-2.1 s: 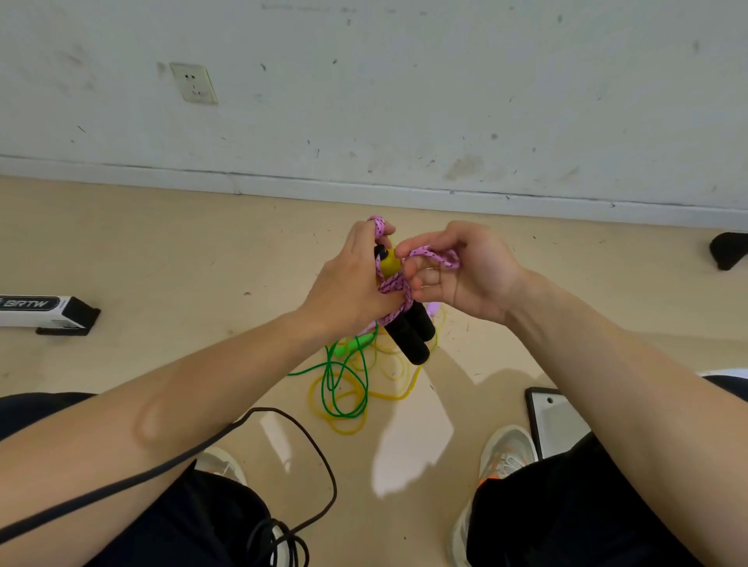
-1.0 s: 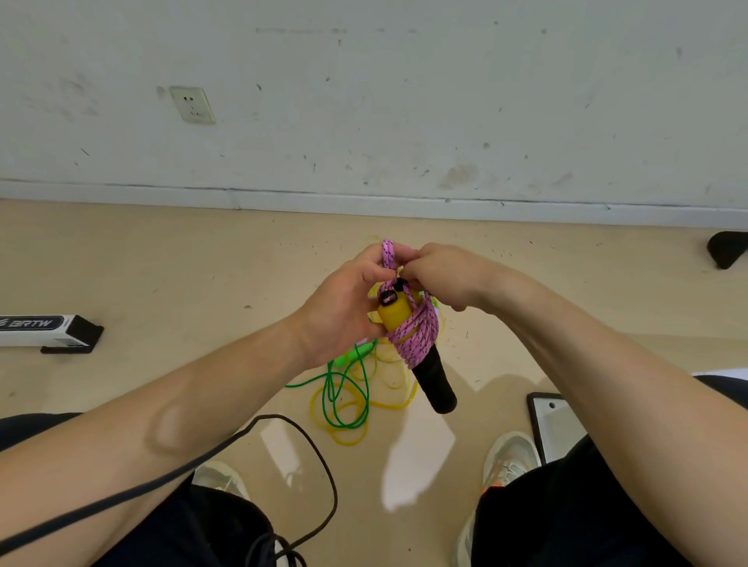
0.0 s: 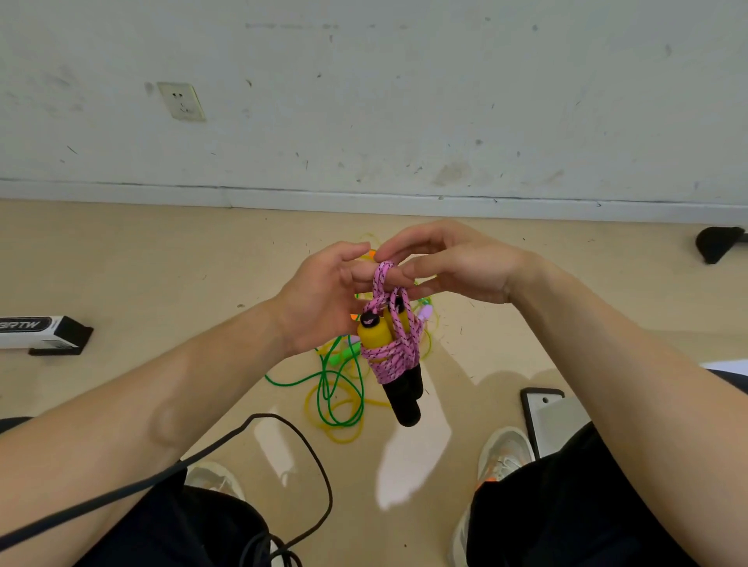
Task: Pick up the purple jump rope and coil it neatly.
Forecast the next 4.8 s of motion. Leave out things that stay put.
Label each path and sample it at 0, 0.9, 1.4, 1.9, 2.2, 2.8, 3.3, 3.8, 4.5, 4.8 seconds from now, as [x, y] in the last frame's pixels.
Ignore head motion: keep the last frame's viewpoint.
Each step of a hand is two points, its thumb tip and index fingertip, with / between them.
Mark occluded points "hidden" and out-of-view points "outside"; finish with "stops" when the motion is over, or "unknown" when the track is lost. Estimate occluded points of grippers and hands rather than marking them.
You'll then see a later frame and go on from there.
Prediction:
purple jump rope with black and yellow handles: [394, 348] [384, 356] [382, 343] [377, 346] [370, 334] [383, 330] [389, 320] [398, 325] [399, 329] [379, 296]
left hand: [371, 253]/[413, 287] [366, 260]/[389, 277] [353, 261]/[377, 270] [357, 264]/[366, 274] [377, 285]/[374, 274] [374, 270]/[383, 261] [380, 273]/[370, 269] [392, 291]/[384, 287] [401, 310]/[392, 308] [369, 257]/[368, 264]
right hand: [404, 277]/[381, 263] [393, 294]/[381, 269] [379, 272]/[381, 262] [376, 275]/[370, 271] [380, 294]/[386, 288] [371, 288]/[378, 295] [383, 282]/[390, 279] [379, 270]/[390, 275] [372, 269]/[381, 272] [389, 231]/[392, 240]

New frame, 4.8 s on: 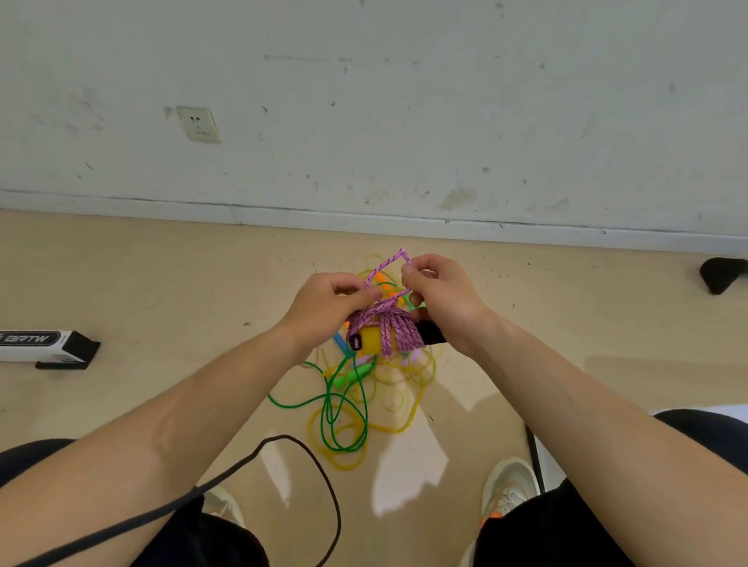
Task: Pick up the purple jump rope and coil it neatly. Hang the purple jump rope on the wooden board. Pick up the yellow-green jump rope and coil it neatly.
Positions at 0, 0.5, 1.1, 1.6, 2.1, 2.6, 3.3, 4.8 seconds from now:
purple jump rope with black and yellow handles: [389, 330] [359, 215] outside hidden outside outside outside outside
left hand: [381, 292]/[379, 298] [346, 172]/[351, 180] outside unknown
right hand: [401, 266]/[403, 275] [364, 158]/[364, 165] outside unknown

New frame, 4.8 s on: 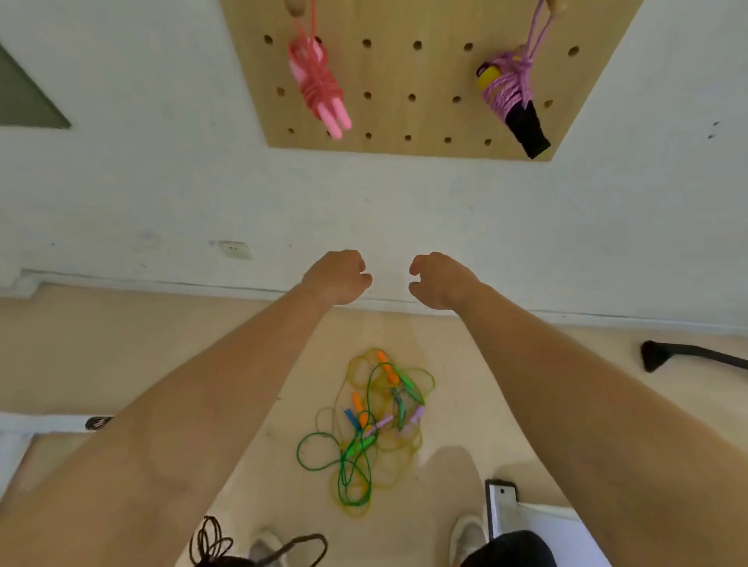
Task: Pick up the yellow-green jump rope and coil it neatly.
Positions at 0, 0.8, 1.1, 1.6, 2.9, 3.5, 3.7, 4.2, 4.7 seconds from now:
yellow-green jump rope with green handles: [400, 406] [400, 406] [400, 406] [404, 409] [418, 403] [387, 441] [408, 432] [442, 407] [387, 442]
left hand: [366, 273]/[360, 263] [378, 384]/[374, 386] [369, 429]/[365, 423] [374, 426]/[371, 423] [370, 445]/[362, 446] [363, 430]/[372, 431] [372, 435]/[382, 422] [352, 433]/[357, 443] [334, 410]/[345, 412]
right hand: [417, 280]/[415, 270] [393, 392]/[395, 386] [394, 432]/[391, 429] [406, 418]/[402, 418] [424, 392]/[412, 397] [374, 448]/[376, 463] [388, 425]/[391, 448] [431, 404]/[420, 414] [376, 447]/[375, 461]

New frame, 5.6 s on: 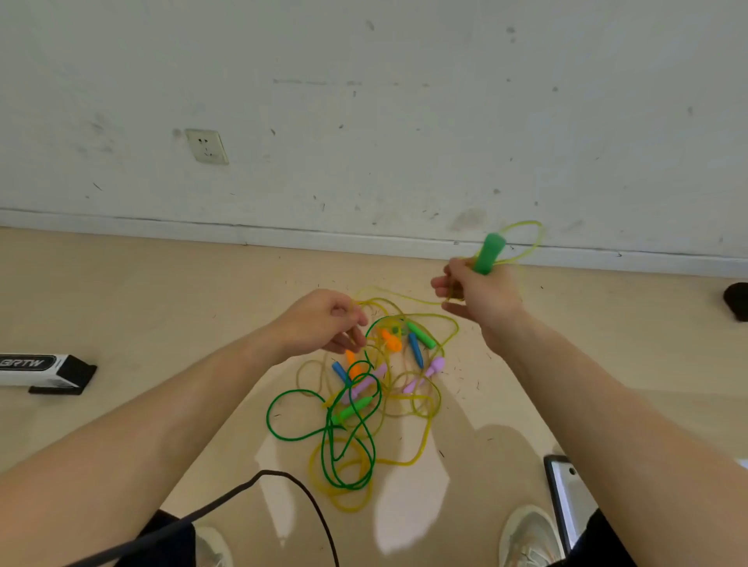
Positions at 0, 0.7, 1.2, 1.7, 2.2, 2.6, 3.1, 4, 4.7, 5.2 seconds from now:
yellow-green jump rope with green handles: [456, 286] [417, 288] [453, 252] [395, 301] [401, 278] [438, 262] [424, 273] [392, 337] [407, 318] [356, 333]
left hand: [355, 313]/[364, 327] [349, 292]/[355, 320] [351, 386]/[343, 394] [345, 247]/[364, 256] [344, 284]/[365, 319] [329, 331]/[314, 330] [407, 333]/[403, 344] [322, 261]/[345, 273] [363, 346]/[370, 359] [355, 298]/[376, 337]
right hand: [451, 263]/[445, 272] [387, 273]/[383, 285] [460, 217]/[456, 224] [382, 290]/[365, 307] [386, 249]/[383, 258] [443, 227]/[439, 230] [412, 230]/[407, 233] [364, 315]/[358, 337] [441, 255]/[430, 262] [368, 307]/[393, 321]

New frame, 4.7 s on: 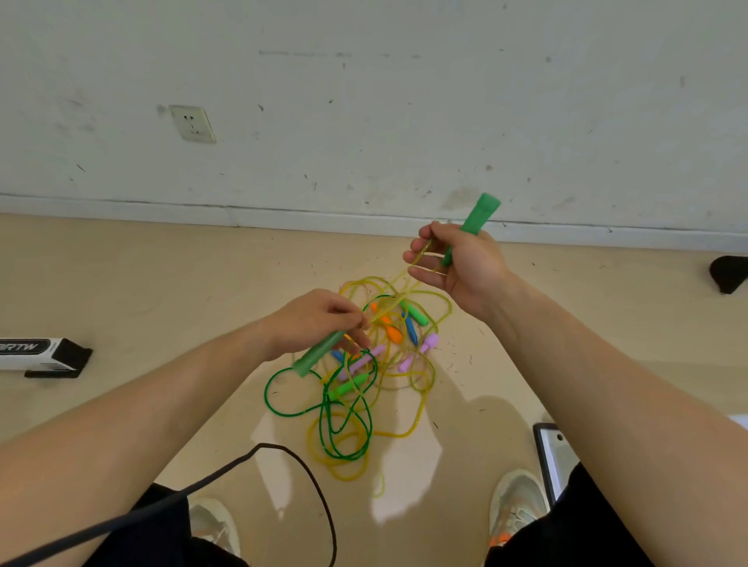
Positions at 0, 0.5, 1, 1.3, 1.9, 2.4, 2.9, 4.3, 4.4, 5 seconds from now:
yellow-green jump rope with green handles: [400, 290] [349, 305] [349, 330] [345, 338] [337, 331] [356, 357] [361, 335] [358, 292] [356, 286] [356, 302]
left hand: [357, 318]/[364, 331] [348, 271]/[369, 310] [364, 297]/[380, 325] [371, 310]/[380, 339] [349, 341]/[369, 338] [373, 318]/[390, 340] [359, 288]/[378, 292] [344, 275]/[339, 264] [333, 267]/[330, 257] [334, 272]/[346, 263]
right hand: [432, 227]/[421, 233] [361, 278]/[385, 293] [369, 337]/[359, 317] [358, 345]/[379, 299] [388, 313]/[398, 328] [385, 314]/[394, 309] [383, 293]/[393, 308] [333, 312]/[330, 316] [332, 318]/[332, 308] [377, 314]/[375, 330]

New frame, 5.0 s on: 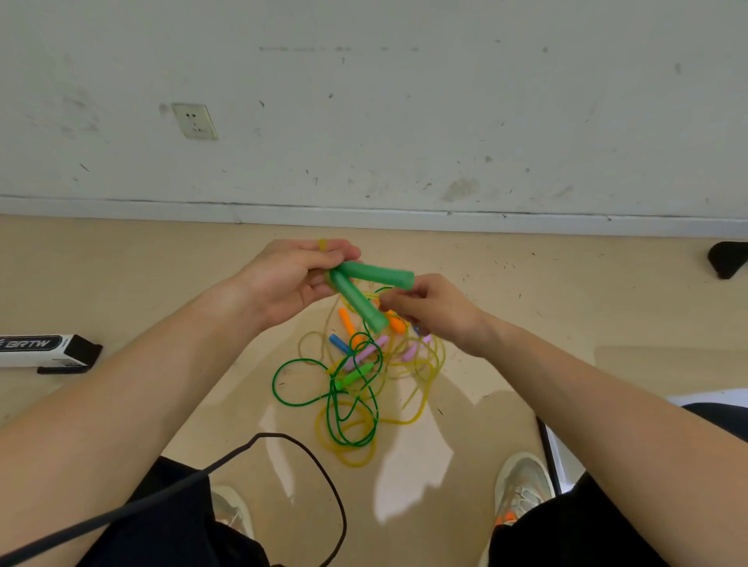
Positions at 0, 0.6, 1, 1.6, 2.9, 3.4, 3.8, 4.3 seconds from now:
yellow-green jump rope with green handles: [362, 288] [370, 325] [366, 329] [373, 283] [382, 349] [369, 301] [367, 286] [358, 270]
left hand: [341, 259]/[352, 250] [358, 292]/[371, 280] [350, 298]/[361, 290] [352, 270]/[348, 262] [368, 333]/[384, 316] [367, 296]/[368, 280] [353, 284]/[356, 281] [345, 267]/[340, 261]
right hand: [383, 299]/[382, 313] [386, 287]/[386, 289] [385, 297]/[388, 308] [362, 302]/[363, 317] [375, 307]/[386, 327] [379, 306]/[372, 309] [371, 318]/[359, 299] [371, 309]/[372, 325]

